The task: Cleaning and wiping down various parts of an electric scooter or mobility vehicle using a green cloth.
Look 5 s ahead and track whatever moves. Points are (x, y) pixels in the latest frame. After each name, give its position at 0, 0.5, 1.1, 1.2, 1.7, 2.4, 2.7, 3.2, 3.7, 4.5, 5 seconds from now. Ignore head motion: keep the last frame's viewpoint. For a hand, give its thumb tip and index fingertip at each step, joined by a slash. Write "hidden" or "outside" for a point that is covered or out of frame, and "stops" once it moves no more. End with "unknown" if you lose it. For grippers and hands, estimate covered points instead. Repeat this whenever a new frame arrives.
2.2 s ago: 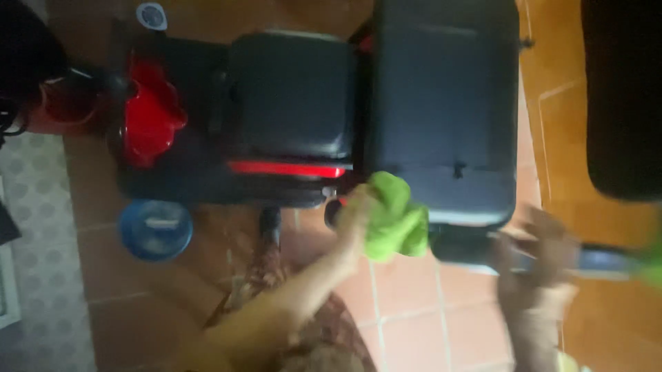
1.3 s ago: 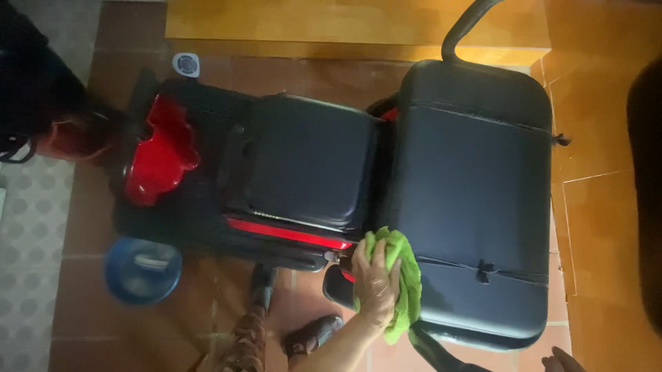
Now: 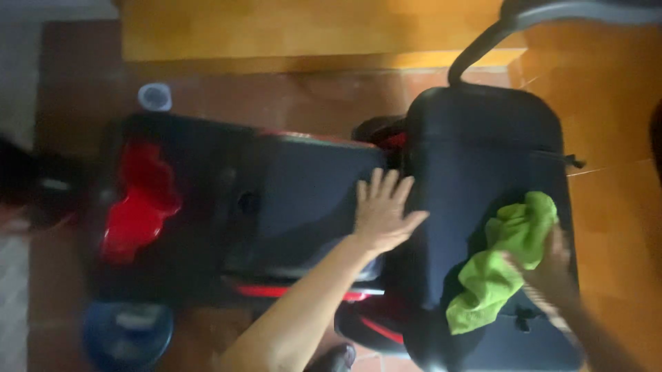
green cleaning cloth: (504, 258) (512, 217) (516, 219) (511, 222) (511, 149) (467, 231) (470, 194) (437, 218) (377, 195) (373, 179) (396, 245)
left hand: (426, 214)/(408, 179) (390, 198)/(381, 167) (389, 197)/(381, 166) (390, 196)/(381, 166) (387, 197)/(381, 162) (389, 197)/(382, 166) (389, 196)/(381, 166) (386, 199)/(384, 163) (307, 191)/(297, 171) (320, 188)/(303, 167) (322, 191)/(309, 168)
right hand: (502, 246)/(533, 219) (511, 217)/(512, 213) (498, 213)/(528, 186) (498, 215)/(518, 196) (527, 122)/(533, 135) (467, 271)/(446, 247) (433, 228)/(448, 195) (416, 253)/(421, 223) (352, 206)/(363, 188) (358, 199)/(373, 168) (380, 242)/(402, 237)

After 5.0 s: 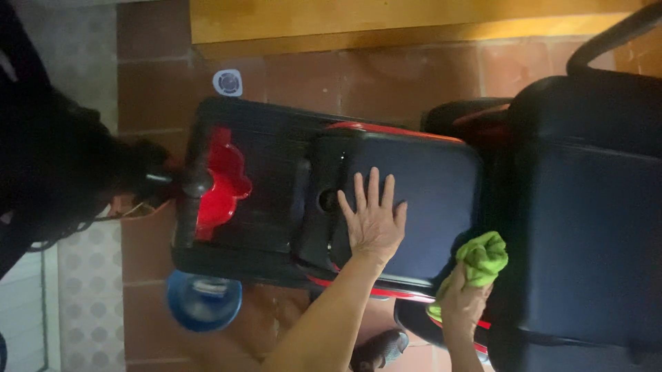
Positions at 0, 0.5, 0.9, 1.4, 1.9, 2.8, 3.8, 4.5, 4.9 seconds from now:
green cleaning cloth: (478, 265) (469, 215) (552, 262) (549, 194) (496, 259) (388, 177) (331, 146) (338, 262) (296, 259)
left hand: (405, 206)/(389, 178) (405, 209)/(389, 181) (401, 210)/(385, 182) (401, 208)/(385, 180) (400, 205)/(384, 175) (388, 192)/(381, 156) (330, 156)/(320, 129) (351, 285)/(335, 264) (295, 257)/(289, 255)
right hand: (459, 260)/(485, 256) (450, 236)/(460, 219) (548, 263)/(585, 260) (508, 194)/(544, 167) (471, 283)/(488, 257) (427, 200)/(451, 172) (426, 193)/(456, 169) (435, 196)/(468, 174) (441, 198)/(475, 175)

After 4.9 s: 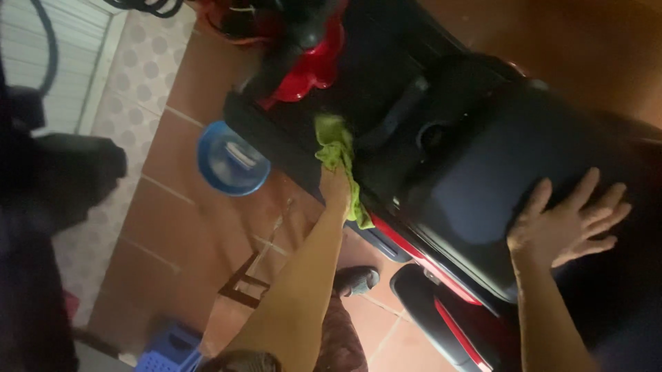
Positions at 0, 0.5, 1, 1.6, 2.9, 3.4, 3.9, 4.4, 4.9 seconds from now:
green cleaning cloth: (339, 165) (413, 236) (449, 287) (478, 271) (520, 267) (645, 229) (649, 182) outside outside
left hand: (340, 162)/(333, 158) (429, 273)/(413, 242) (451, 276)/(454, 262) (476, 199)/(473, 185) (508, 178)/(517, 140) (508, 180)/(509, 144) (595, 197)/(603, 163) outside outside
right hand: (545, 176)/(596, 172) (553, 180)/(603, 172) (541, 188)/(582, 170) (475, 266)/(520, 275) (548, 277)/(561, 274) (630, 242)/outside (633, 200)/outside outside outside

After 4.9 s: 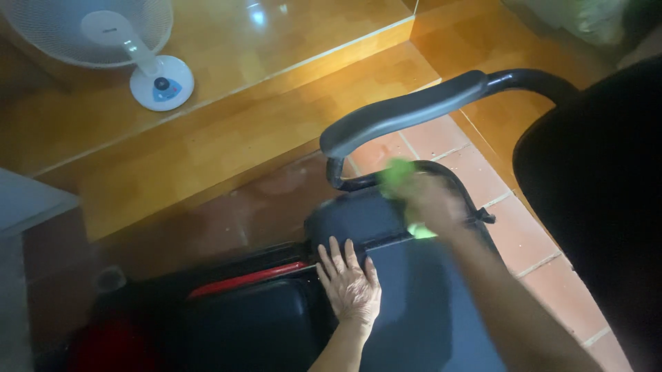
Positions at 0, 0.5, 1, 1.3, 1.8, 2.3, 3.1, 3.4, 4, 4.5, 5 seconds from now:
green cleaning cloth: (405, 191) (462, 209) (424, 200) (452, 188) (490, 260) (426, 261) (548, 367) outside outside outside outside
left hand: (369, 260)/(346, 242) (370, 257)/(354, 237) (369, 254)/(347, 234) (366, 255)/(345, 234) (367, 256)/(346, 235) (369, 255)/(349, 233) (370, 262)/(349, 237) (371, 270)/(350, 242) outside outside outside
right hand: (404, 191)/(398, 188) (437, 217)/(450, 187) (430, 230)/(414, 208) (442, 198)/(452, 178) (480, 256)/(492, 246) (432, 301)/(427, 280) outside/(553, 362) outside outside outside outside

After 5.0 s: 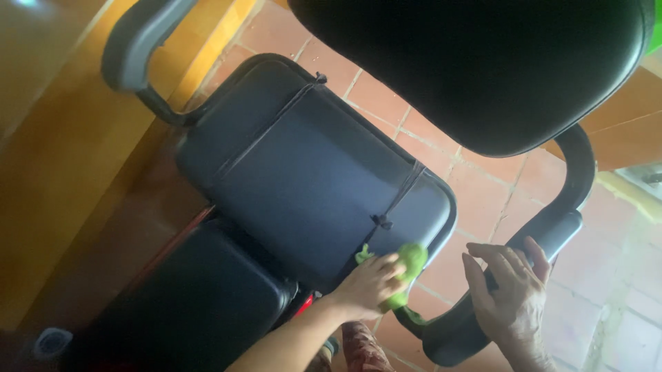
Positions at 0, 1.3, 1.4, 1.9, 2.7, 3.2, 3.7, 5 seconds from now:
green cleaning cloth: (403, 269) (558, 285) (580, 284) (566, 170) (563, 124) (583, 71) outside outside
left hand: (400, 298)/(404, 282) (538, 336)/(600, 309) (544, 359)/(612, 298) (491, 283)/(457, 246) (519, 271)/(477, 238) (565, 236)/(508, 207) (560, 243)/(506, 213) outside
right hand: (470, 261)/(472, 252) (562, 309)/(559, 265) (572, 302)/(585, 264) (525, 197)/(573, 171) (552, 156)/(588, 108) (611, 32)/(612, 23) outside outside

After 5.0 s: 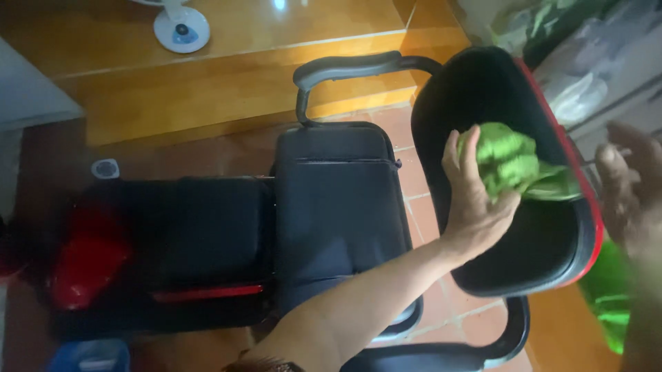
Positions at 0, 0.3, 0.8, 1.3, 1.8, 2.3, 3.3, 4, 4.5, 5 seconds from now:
green cleaning cloth: (507, 163) (528, 134) (508, 219) (453, 125) (499, 91) (410, 138) (516, 208) outside (576, 123) (547, 85)
left hand: (528, 186)/(476, 135) (560, 152)/(542, 107) (519, 243)/(526, 192) (468, 120)/(443, 88) (518, 73)/(520, 42) (405, 103)/(407, 111) (530, 229)/(535, 188) outside (602, 123)/(560, 86) (572, 133)/(559, 87)
right hand: (599, 161)/(600, 141) (579, 152)/(569, 129) (568, 157)/(567, 136) (538, 173)/(557, 148) (540, 168)/(561, 141) (544, 166)/(566, 149) (593, 151)/(582, 149) outside (580, 118)/(572, 100) (552, 79)/(537, 79)

